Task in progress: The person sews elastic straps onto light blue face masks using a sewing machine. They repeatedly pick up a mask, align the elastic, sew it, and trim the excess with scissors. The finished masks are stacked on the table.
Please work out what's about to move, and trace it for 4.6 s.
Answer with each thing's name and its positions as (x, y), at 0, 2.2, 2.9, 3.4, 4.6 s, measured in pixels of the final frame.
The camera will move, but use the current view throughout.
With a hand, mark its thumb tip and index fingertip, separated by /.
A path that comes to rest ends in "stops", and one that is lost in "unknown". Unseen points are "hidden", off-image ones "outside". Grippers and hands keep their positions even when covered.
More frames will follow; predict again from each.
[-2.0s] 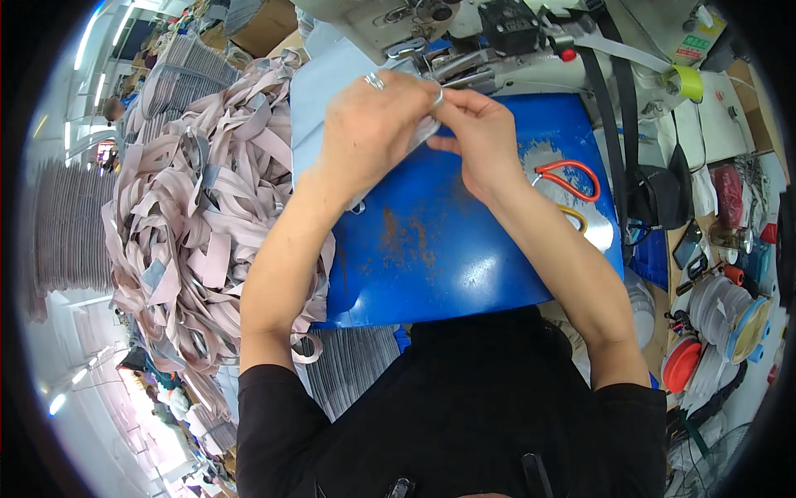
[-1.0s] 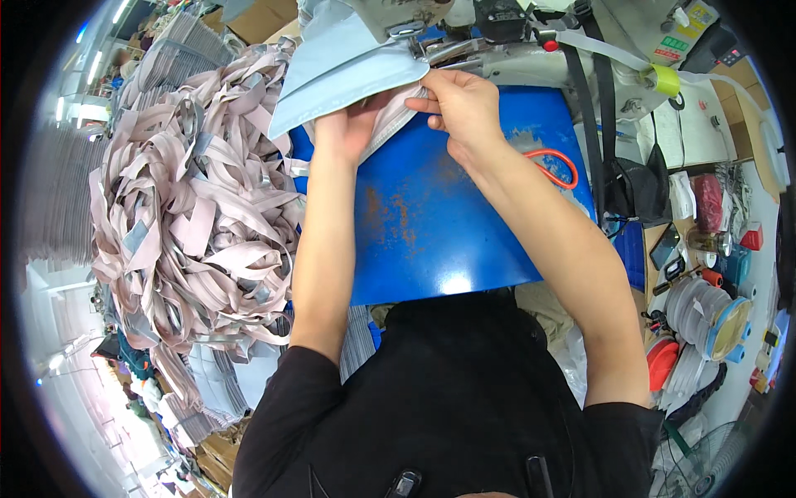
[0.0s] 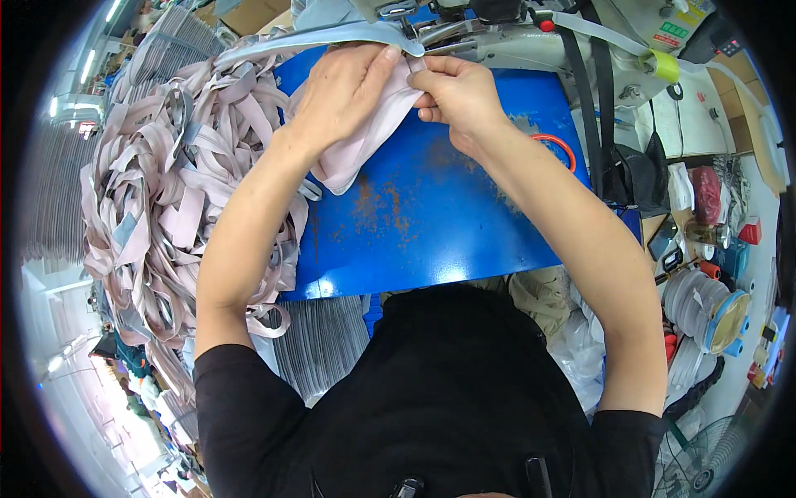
light blue fabric pouch: (354, 68) (362, 75) (349, 71) (361, 106) (346, 116)
left hand: (395, 64)/(390, 56) (427, 125)/(436, 101) (377, 122)/(391, 86) (346, 81)/(404, 37) (426, 89)/(421, 67)
right hand: (411, 80)/(409, 71) (438, 108)/(428, 97) (407, 62)/(413, 61) (414, 86)/(409, 72) (432, 104)/(427, 93)

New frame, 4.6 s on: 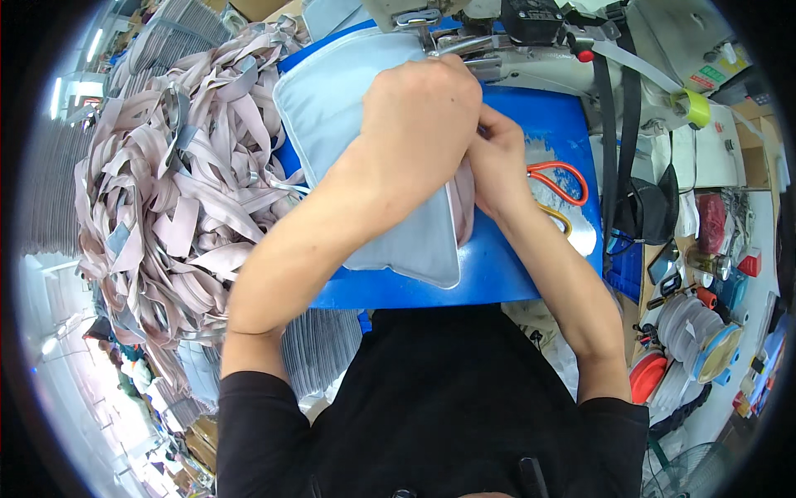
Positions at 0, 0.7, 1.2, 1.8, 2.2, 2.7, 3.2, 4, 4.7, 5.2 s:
light blue fabric pouch: (348, 131) (377, 148) (349, 77) (356, 75) (358, 62) (267, 47) (284, 96) (295, 109) (326, 126) (382, 107)
left hand: (438, 108)/(435, 83) (445, 227)/(472, 210) (417, 131)/(441, 108) (312, 118)/(368, 68) (308, 93)/(389, 77) (345, 84)/(387, 58) (392, 122)/(419, 82) (400, 115)/(425, 81) (439, 110)/(435, 91) (422, 166)/(437, 136)
right hand: (444, 122)/(438, 107) (473, 203)/(461, 181) (442, 109)/(428, 96) (409, 73)/(420, 71) (429, 98)/(432, 82) (431, 75)/(429, 75) (436, 71)/(431, 73) (434, 100)/(431, 81) (437, 94)/(431, 79) (453, 153)/(449, 130)

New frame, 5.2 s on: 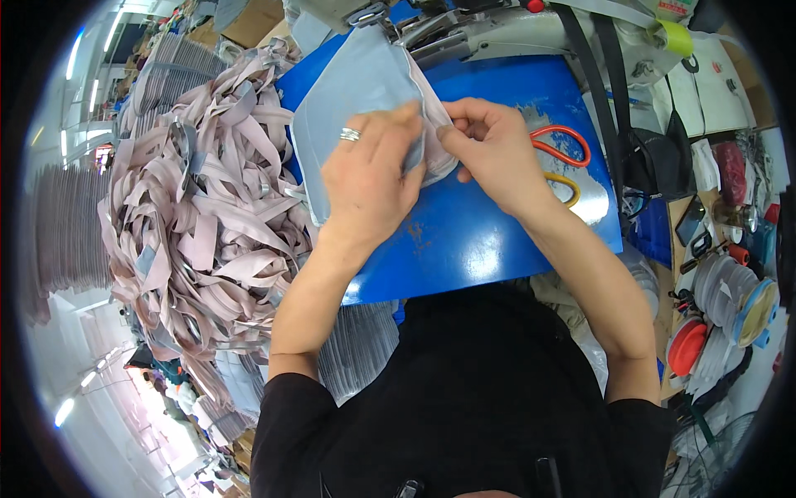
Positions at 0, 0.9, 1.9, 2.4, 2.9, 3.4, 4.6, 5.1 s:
light blue fabric pouch: (363, 106) (339, 77) (249, 92) (319, 155) (371, 158) (350, 146) (329, 138) (275, 107)
left hand: (412, 154)/(417, 122) (366, 101)/(366, 55) (361, 79)/(387, 56) (415, 87)/(410, 72) (337, 127)/(303, 107) (300, 162)/(290, 142) (302, 191)/(286, 160) (277, 126)/(267, 106)
right hand: (440, 136)/(435, 116) (404, 70)/(404, 66) (406, 71)/(405, 70) (415, 68)/(412, 69) (428, 117)/(427, 100) (425, 79)/(406, 74) (441, 113)/(423, 95) (506, 36)/(500, 19)

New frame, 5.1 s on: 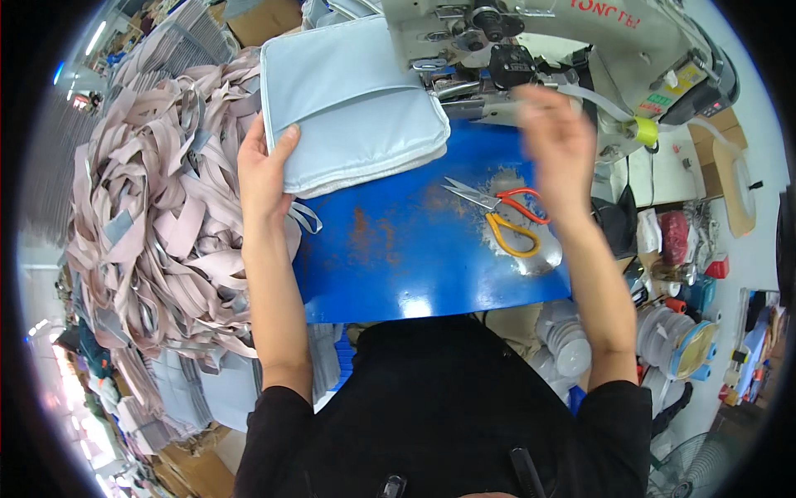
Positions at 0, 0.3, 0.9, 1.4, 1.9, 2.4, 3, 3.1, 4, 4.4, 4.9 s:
light blue fabric pouch: (351, 110) (357, 101) (339, 147) (345, 149) (346, 134) (289, 34) (306, 45) stops
red and yellow handled scissors: (500, 210) (500, 210) (500, 210) (503, 203) (456, 169) (455, 199) (477, 199) stops
pink zipper strap loop: hidden hidden hidden hidden hidden hidden (73, 181) (86, 160) (189, 120) (376, 221) (380, 211)
left hand: (300, 127)/(289, 105) (300, 122)/(294, 101) (317, 205)/(302, 188) (309, 201)/(304, 185) (312, 180)/(302, 165) (249, 33)/(254, 34) (71, 169)/(69, 168) (81, 170)/(78, 177) (193, 175)/(178, 124) (371, 180)/(370, 159) (388, 168)/(376, 131)

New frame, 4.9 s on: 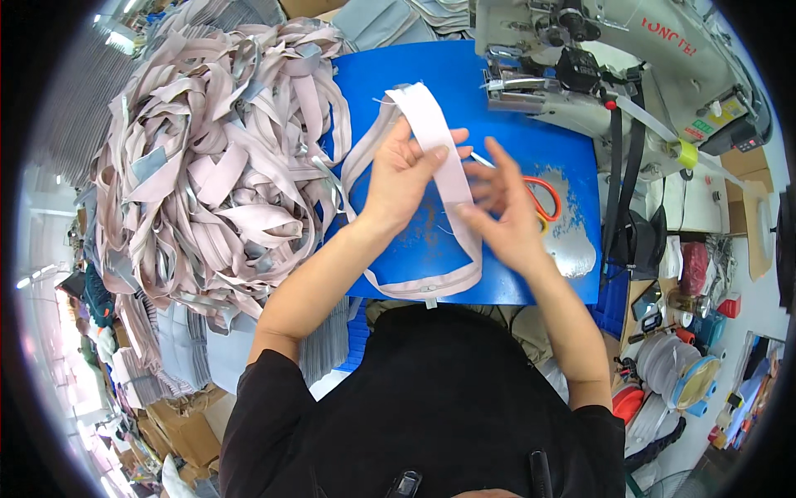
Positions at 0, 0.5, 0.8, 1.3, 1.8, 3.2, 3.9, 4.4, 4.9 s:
pink zipper strap loop: (429, 187) (418, 207) (418, 207) (418, 214) (432, 319) (434, 173) (439, 181) (446, 172) hidden
blue-grey panel with mesh pocket: hidden hidden hidden hidden (449, 268) (417, 232) (419, 237) (420, 231) (421, 183)
left hand: (444, 145)/(435, 108) (123, 33)/(118, 19) unknown
right hand: (468, 204)/(487, 148) (471, 224)/(450, 179) (468, 198)/(462, 173) (470, 187)/(466, 155) (404, 206)/(412, 210) (473, 220)/(468, 204) (467, 223)/(471, 220) (465, 217)/(463, 215) (474, 157)/(464, 148)

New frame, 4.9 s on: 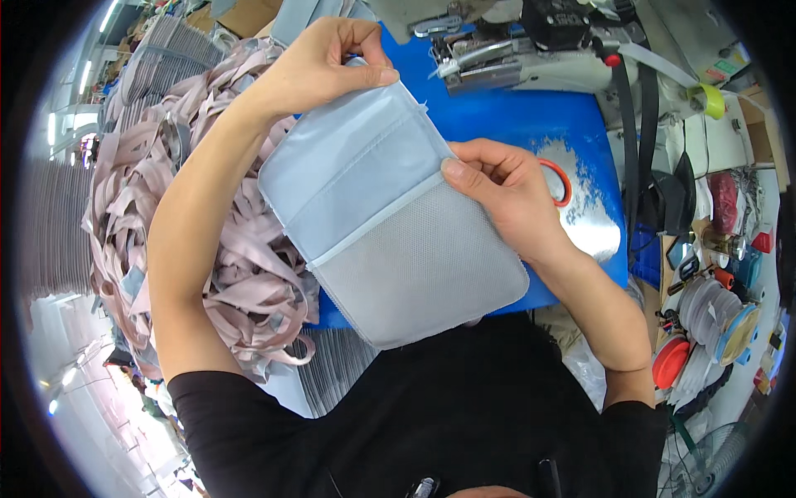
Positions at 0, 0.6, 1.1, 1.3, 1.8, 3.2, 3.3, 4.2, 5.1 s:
pink zipper strap loop: hidden hidden (458, 269) (456, 251) (463, 243) (470, 191) (480, 185) (458, 155) (480, 237)
blue-grey panel with mesh pocket: (392, 218) (396, 177) (392, 166) (403, 151) (379, 125) (326, 155) (371, 169) (371, 88) (416, 224)
left hand: (393, 77)/(370, 78) (399, 36)/(394, 18) (393, 24)/(386, 7) (406, 111)/(405, 54) (365, 201)/(451, 159) (450, 122)/(447, 96) (462, 112)/(456, 89) (362, 143)/(452, 104) (463, 119)/(463, 96)
right hand: (446, 170)/(434, 157) (456, 106)/(443, 99) (450, 89)/(440, 95) (464, 83)/(451, 91) (491, 142)/(463, 120) (453, 94)/(439, 84) (454, 101)/(440, 85) (461, 107)/(445, 86) (452, 99)/(441, 86)

